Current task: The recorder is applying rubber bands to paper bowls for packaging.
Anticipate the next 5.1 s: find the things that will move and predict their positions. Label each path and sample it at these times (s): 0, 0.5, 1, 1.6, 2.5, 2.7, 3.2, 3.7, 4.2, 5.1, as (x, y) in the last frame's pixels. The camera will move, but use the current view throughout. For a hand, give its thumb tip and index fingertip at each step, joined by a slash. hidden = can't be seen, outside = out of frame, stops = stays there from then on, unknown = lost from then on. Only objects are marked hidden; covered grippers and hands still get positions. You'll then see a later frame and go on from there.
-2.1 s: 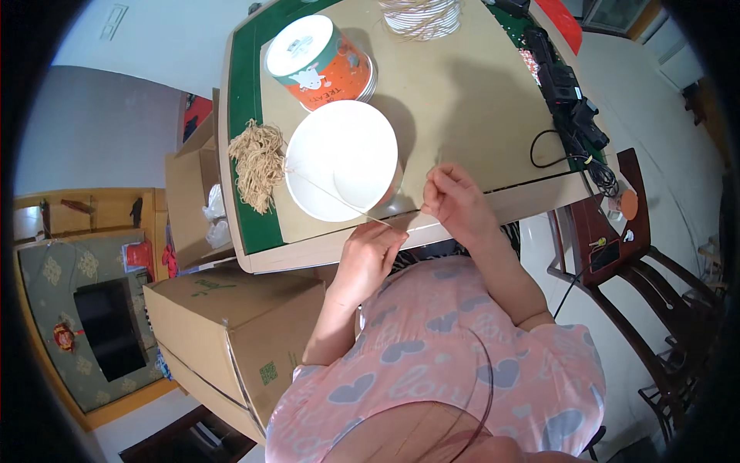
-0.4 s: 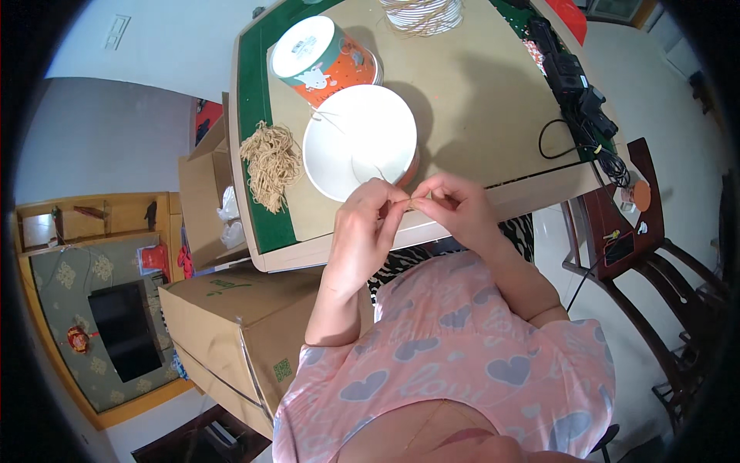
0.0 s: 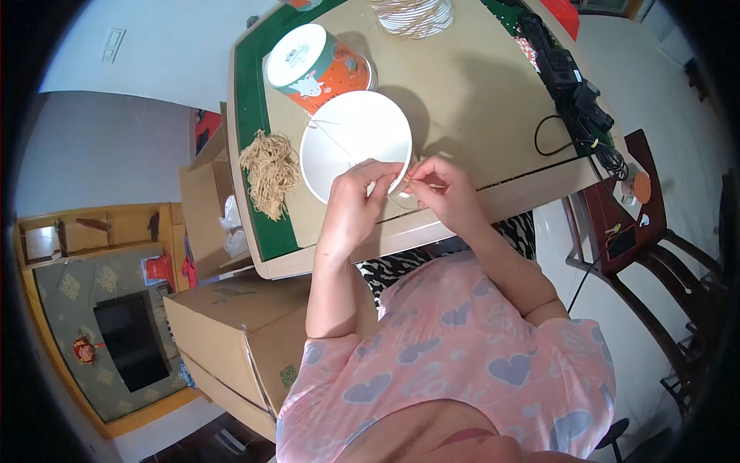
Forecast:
orange and teal paper bucket: (356, 147) (355, 147) (351, 145) (349, 146) (346, 138) (346, 140) (349, 151) (344, 155) stops
tan twine string: (347, 152) (346, 152) (343, 147) (343, 136) (329, 134) (329, 137) (325, 143) (321, 154) (324, 163) (327, 168)
left hand: (390, 176)/(397, 167) (391, 176)/(397, 168) (387, 166)/(387, 165) (390, 174)/(368, 130) (381, 172)/(393, 157) (386, 166)/(391, 149) (386, 158)/(393, 162) (392, 167)/(396, 167) (383, 178)/(379, 171) (372, 172)/(373, 170)
right hand: (412, 183)/(415, 183) (409, 181)/(412, 181) (408, 167)/(407, 156) (409, 151)/(411, 148) (407, 139)/(405, 140) (405, 143)/(404, 143) (407, 152)/(402, 147) (412, 162)/(402, 154) (409, 161)/(408, 159) (405, 172)/(397, 153)

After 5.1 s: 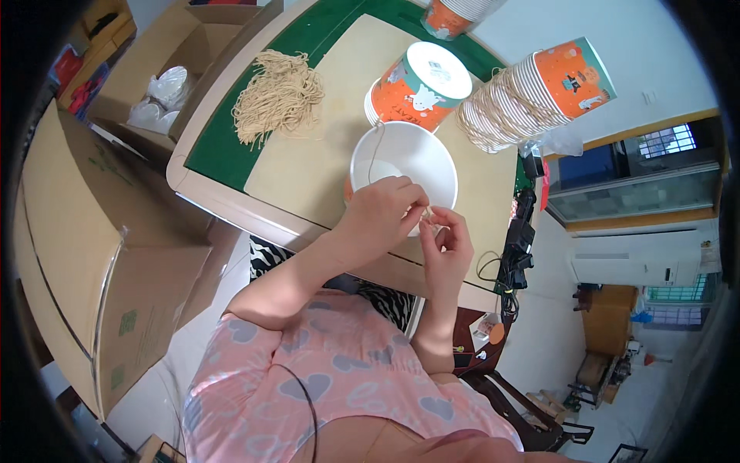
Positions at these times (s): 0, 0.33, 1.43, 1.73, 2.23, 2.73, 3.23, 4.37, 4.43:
orange and teal paper bucket: (402, 175) (402, 175) (404, 176) (403, 177) (402, 179) (395, 182) (399, 179) (396, 195) (397, 196)
left hand: (420, 209)/(418, 207) (418, 210)/(417, 205) (419, 207)/(418, 200) (420, 214)/(419, 208) (423, 208)/(416, 205) (441, 212)/(434, 207) (449, 219)/(445, 214) (481, 198)/(476, 194) (475, 186)/(473, 182)
right hand: (424, 225)/(434, 210) (430, 222)/(437, 215) (430, 215)/(430, 211) (432, 214)/(432, 211) (431, 218)/(429, 215) (440, 213)/(444, 206) (443, 226)/(450, 222) (474, 210)/(479, 205) (477, 193)/(477, 191)

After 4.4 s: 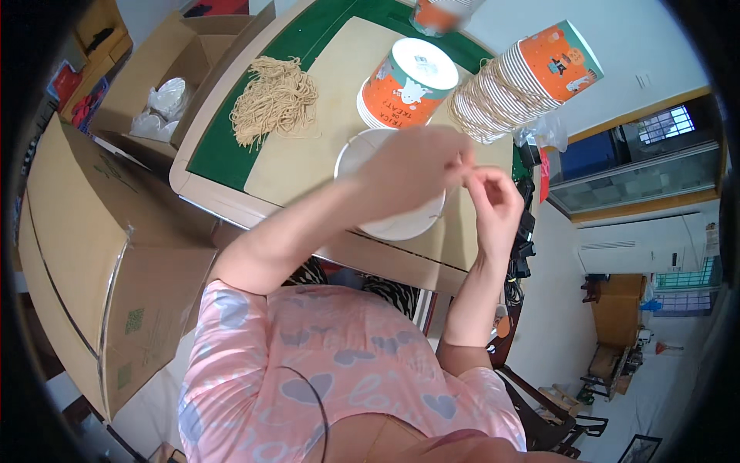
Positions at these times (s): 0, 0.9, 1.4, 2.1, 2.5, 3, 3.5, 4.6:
orange and teal paper bucket: (390, 185) (400, 187) (617, 73) (566, 67) stops
orange and teal paper bucket: (409, 84) (409, 84) (409, 84) (409, 84) (410, 84) (410, 83) (434, 80) (408, 191)
tan twine string: (370, 144) (406, 251) hidden hidden hidden hidden hidden hidden
left hand: (464, 170)/(462, 166) (363, 157)/(356, 164) (365, 153)/(363, 156) (380, 167)/(379, 159) (390, 165)/(391, 156) (392, 164)/(391, 156) (390, 163)/(389, 158) (299, 147)/(296, 141)
right hand: (469, 179)/(469, 178) (423, 172)/(417, 165) (668, 108)/(676, 94) (595, 98)/(603, 63) (442, 102)/(448, 82) (432, 102)/(442, 95) (466, 86)/(474, 83) (457, 224)/(461, 212)

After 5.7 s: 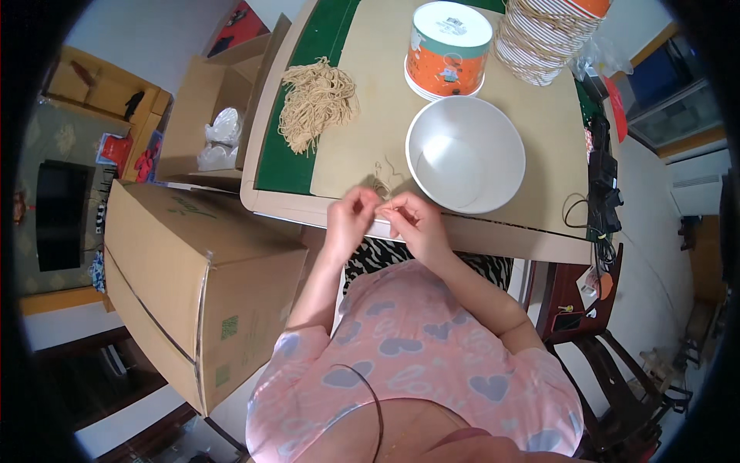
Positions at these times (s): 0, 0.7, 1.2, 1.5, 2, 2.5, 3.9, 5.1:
orange and teal paper bucket: (465, 154) (465, 154) (465, 154) (465, 154) (461, 139) (470, 138) (470, 138) (454, 143)
tan twine string: (387, 191) (451, 174) (552, 184) (528, 201) (532, 169) (555, 193) (542, 199) (473, 194)
tan twine string: (383, 176) (382, 181) (348, 156) stops
left hand: (376, 200)/(374, 199) (358, 168)/(363, 163) (337, 143)/(338, 124) (426, 188)/(440, 161) (441, 176)/(449, 165) (488, 222)/(507, 193) (474, 216)/(474, 212) (463, 176)/(461, 174)
right hand: (387, 212)/(386, 214) (500, 193)/(486, 196) (567, 176)/(561, 174) (546, 188)/(548, 177) (519, 195)/(518, 192) (504, 218)/(517, 209) (478, 223)/(478, 219) (473, 197)/(477, 187)

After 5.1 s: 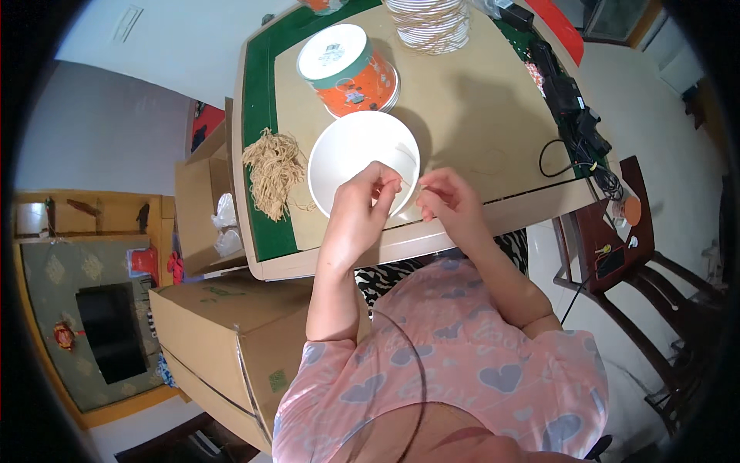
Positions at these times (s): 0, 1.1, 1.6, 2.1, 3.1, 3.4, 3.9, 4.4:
orange and teal paper bucket: (363, 166) (360, 168) (362, 171) (362, 178) (365, 182) (367, 181) (367, 182) (361, 182)
tan twine string: (416, 197) (414, 176) (399, 214) (432, 199) (419, 196) (425, 191) (424, 188) (406, 190)
left hand: (395, 187)/(395, 185) (402, 163)/(413, 157) (419, 172)/(420, 183) (426, 190)/(424, 185) (418, 199)/(412, 196) (417, 195)/(413, 192) (420, 199)/(415, 195) (401, 199)/(396, 192)
right hand: (420, 199)/(421, 187) (424, 172)/(422, 166) (415, 188)/(413, 183) (435, 173)/(435, 169) (435, 193)/(430, 188) (437, 189)/(435, 186) (434, 189)/(432, 187) (431, 194)/(427, 182)

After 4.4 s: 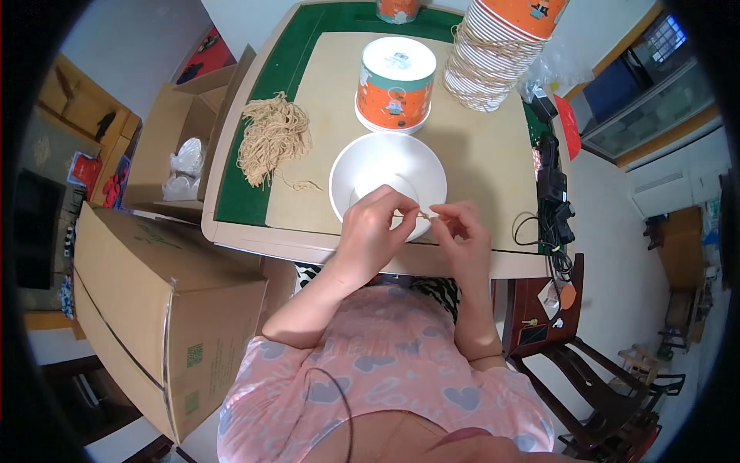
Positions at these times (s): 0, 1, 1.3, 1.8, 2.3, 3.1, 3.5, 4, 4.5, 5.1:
orange and teal paper bucket: (387, 185) (383, 183) (381, 184) (382, 185) (383, 186) (427, 189) (424, 182) (423, 225) (398, 169) (396, 156)
tan twine string: (416, 210) (415, 213) (418, 215) (409, 211) (416, 218) (411, 197) (423, 151) (401, 186) (392, 141) (395, 141)
left hand: (410, 215)/(411, 208) (411, 218)/(418, 203) (411, 220)/(419, 211) (403, 219)/(400, 214) (409, 211)/(407, 208) (376, 216)/(376, 208) (414, 206)/(412, 199) (398, 216)/(404, 200) (414, 201)/(413, 187) (408, 208)/(412, 194)
right hand: (434, 222)/(435, 210) (421, 217)/(426, 209) (423, 219)/(432, 207) (419, 220)/(420, 211) (422, 223)/(423, 219) (480, 167)/(475, 165) (457, 204)/(453, 193) (467, 203)/(460, 194) (441, 189)/(449, 179) (433, 202)/(436, 194)

